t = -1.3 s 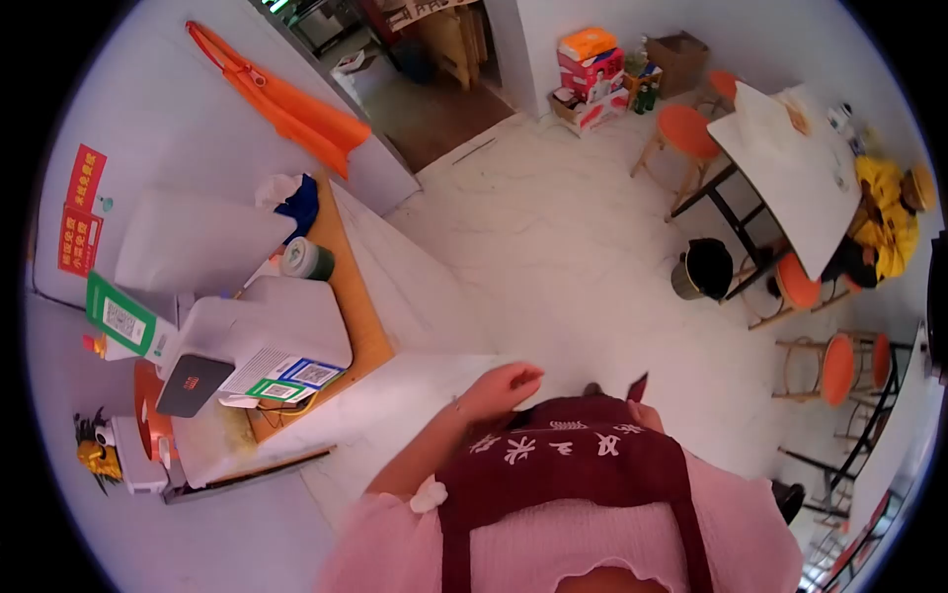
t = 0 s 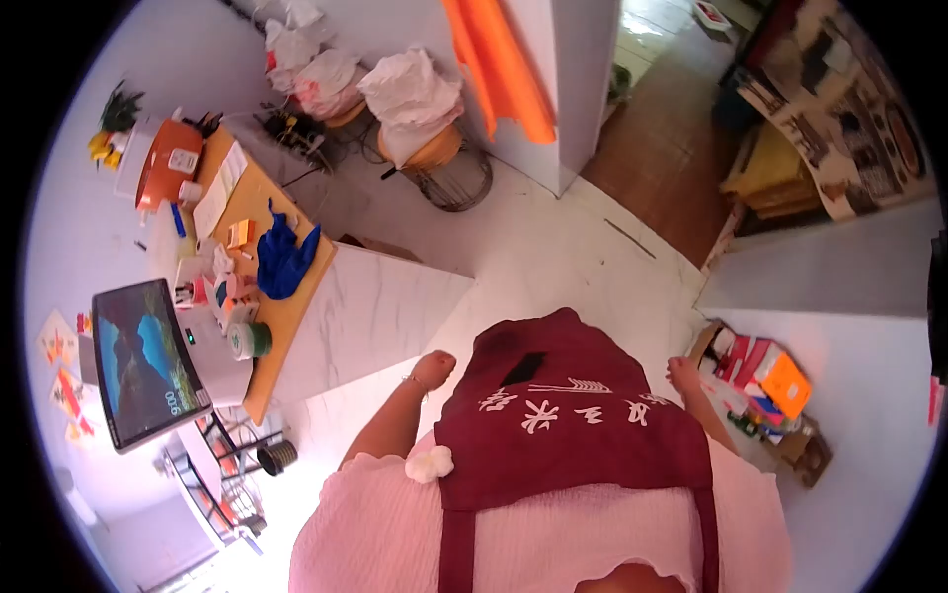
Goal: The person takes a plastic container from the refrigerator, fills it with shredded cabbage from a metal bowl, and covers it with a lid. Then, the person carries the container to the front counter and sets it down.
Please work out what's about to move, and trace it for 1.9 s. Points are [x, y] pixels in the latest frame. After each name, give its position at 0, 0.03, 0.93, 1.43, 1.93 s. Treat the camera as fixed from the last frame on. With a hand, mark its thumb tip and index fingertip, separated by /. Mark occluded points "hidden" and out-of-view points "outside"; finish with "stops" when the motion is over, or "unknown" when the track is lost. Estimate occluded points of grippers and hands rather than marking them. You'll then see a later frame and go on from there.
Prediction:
left hand: [453, 360]/[450, 366] [451, 365]/[448, 370] [454, 322]/[457, 328] [561, 175]/[551, 186] [639, 121]/[629, 127]
right hand: [670, 362]/[668, 367] [668, 351]/[667, 357] [570, 201]/[577, 204] [702, 198]/[700, 200] [725, 92]/[722, 100]

